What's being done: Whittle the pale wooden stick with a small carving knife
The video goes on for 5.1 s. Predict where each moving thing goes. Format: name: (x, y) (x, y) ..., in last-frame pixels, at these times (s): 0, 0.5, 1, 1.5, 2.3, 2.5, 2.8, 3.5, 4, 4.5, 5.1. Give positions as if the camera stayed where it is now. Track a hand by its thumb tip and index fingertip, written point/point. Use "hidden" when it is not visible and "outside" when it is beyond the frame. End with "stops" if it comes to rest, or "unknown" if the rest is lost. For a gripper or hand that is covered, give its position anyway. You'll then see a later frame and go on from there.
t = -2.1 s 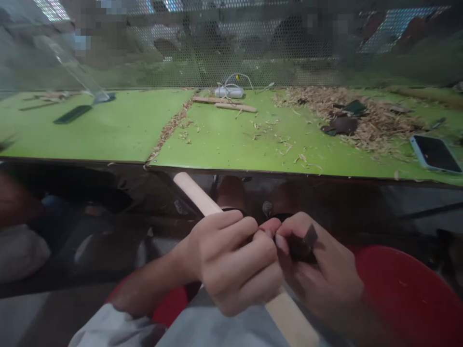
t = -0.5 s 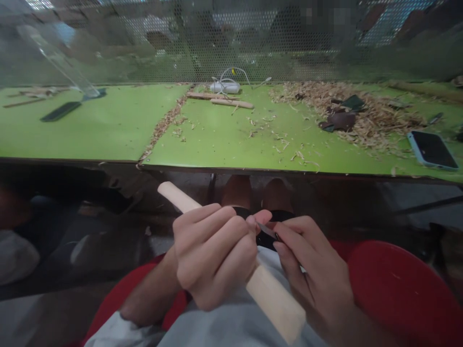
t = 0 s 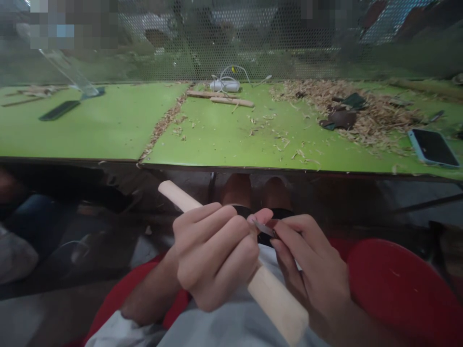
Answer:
pale wooden stick: (263, 285) (261, 278) (245, 263) (236, 258) (246, 242) (246, 244) (251, 245) (254, 247) (254, 245) (249, 239) (250, 240)
small carving knife: (269, 231) (270, 230) (304, 270) (336, 290) (325, 282) (323, 278) (330, 282) (330, 284) (325, 281) (329, 281) (331, 291)
left hand: (259, 226)/(247, 255) (256, 226)/(252, 246) (266, 221)/(268, 220) (266, 225)/(265, 239) (267, 225)/(265, 235) (264, 224)/(262, 236) (265, 223)/(263, 231) (266, 224)/(263, 231) (268, 222)/(264, 229) (265, 220)/(265, 230) (267, 220)/(270, 228)
right hand: (276, 237)/(262, 227) (279, 238)/(266, 227) (282, 228)/(282, 220) (278, 242)/(301, 235) (272, 236)/(297, 229) (270, 234)/(296, 227) (274, 234)/(298, 227) (276, 236)/(299, 225) (275, 223)/(296, 224) (278, 230)/(302, 228) (274, 236)/(303, 236)

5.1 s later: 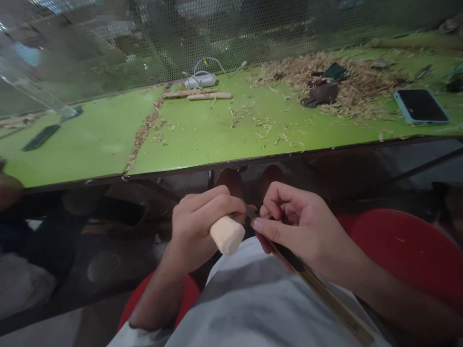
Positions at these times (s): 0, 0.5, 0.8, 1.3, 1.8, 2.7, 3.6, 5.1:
pale wooden stick: (225, 232) (223, 232) (224, 232) (223, 234) (223, 236) (219, 238) (217, 240) (222, 236)

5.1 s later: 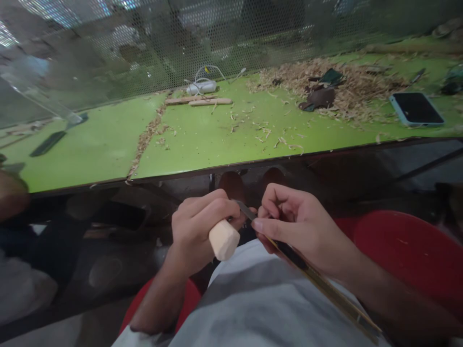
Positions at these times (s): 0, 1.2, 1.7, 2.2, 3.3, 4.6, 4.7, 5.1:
pale wooden stick: (223, 237) (223, 234) (224, 228) (219, 283) (199, 248) (218, 228) (221, 224) (226, 222)
small carving knife: (304, 266) (303, 264) (300, 264) (280, 239) (239, 245) (269, 217) (271, 216) (274, 230)
left hand: (242, 211)/(240, 223) (245, 213)/(235, 223) (243, 213)/(231, 223) (239, 222)/(232, 228) (248, 260)/(219, 244) (254, 236)/(219, 236) (253, 231)/(217, 234) (249, 224)/(216, 233)
right hand: (248, 225)/(277, 217) (246, 230)/(279, 219) (247, 232)/(279, 220) (257, 211)/(264, 198) (250, 240)/(241, 249) (249, 234)/(247, 232) (248, 235)/(244, 234) (264, 233)/(259, 239)

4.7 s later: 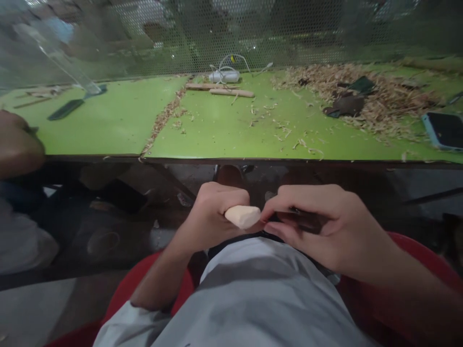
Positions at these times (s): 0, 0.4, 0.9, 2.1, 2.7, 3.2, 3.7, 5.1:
pale wooden stick: (240, 216) (245, 215) (251, 211) (259, 225) (262, 226) (262, 225) (260, 226) (241, 230)
small carving knife: (298, 216) (298, 230) (293, 233) hidden (289, 258) (291, 259) (291, 264) (284, 225)
left hand: (273, 228)/(235, 225) (268, 221)/(234, 224) (265, 217)/(231, 219) (251, 214)/(235, 226) (251, 215)/(237, 228) (256, 219)/(238, 229) (262, 220)/(238, 231) (274, 248)/(242, 239)
right hand: (271, 231)/(266, 229) (284, 232)/(282, 237) (277, 220)/(275, 230) unknown

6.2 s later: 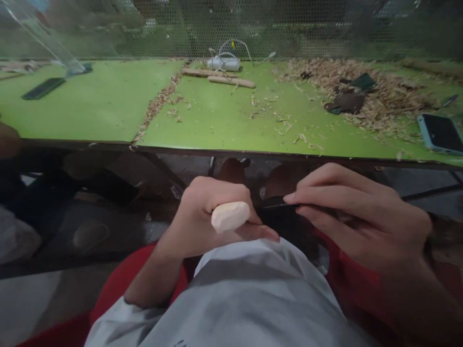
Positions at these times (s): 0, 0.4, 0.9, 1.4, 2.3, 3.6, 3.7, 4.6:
pale wooden stick: (229, 215) (222, 218) (226, 218) (223, 218) (219, 220) (215, 217) (212, 220) (210, 215)
small carving knife: (285, 203) (276, 230) (275, 230) (273, 230) (272, 230) (272, 232) (271, 234) (274, 229)
left hand: (282, 241)/(246, 229) (292, 245)/(258, 230) (286, 236)/(260, 229) (289, 239)/(261, 229) (289, 241)/(262, 231) (277, 231)/(262, 231) (274, 229)/(262, 231) (284, 232)/(264, 229)
right hand: (300, 211)/(282, 204) (298, 224)/(272, 221) (295, 227)/(270, 221) (294, 231)/(270, 222) (290, 230)/(269, 224) (292, 229)/(270, 225) (291, 229)/(270, 226) (292, 226)/(270, 221)

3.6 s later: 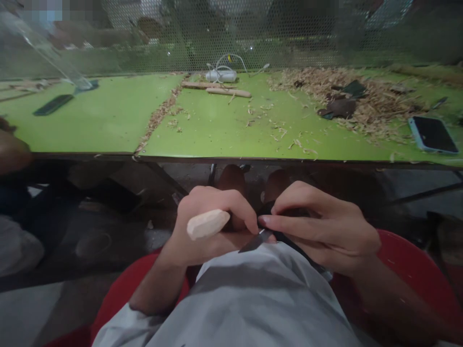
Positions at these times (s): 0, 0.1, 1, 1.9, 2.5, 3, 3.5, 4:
pale wooden stick: (211, 223) (208, 225) (205, 221) (209, 226) (208, 232) (206, 232) (208, 241) (212, 250)
small carving knife: (263, 235) (262, 237) (265, 232) (265, 236) (264, 239) (262, 238) (263, 241) (265, 244)
left hand: (269, 234)/(253, 234) (266, 232)/(254, 234) (275, 234)/(255, 232) (263, 228)/(255, 233) (258, 227)/(256, 238) (266, 230)/(254, 238) (269, 246)/(255, 244) (271, 249)/(257, 248)
right hand: (282, 232)/(262, 229) (281, 232)/(261, 229) (281, 228)/(262, 224) (285, 231)/(264, 231) (288, 231)/(265, 234) (287, 231)/(264, 232) (282, 232)/(264, 233) (284, 239)/(265, 239)

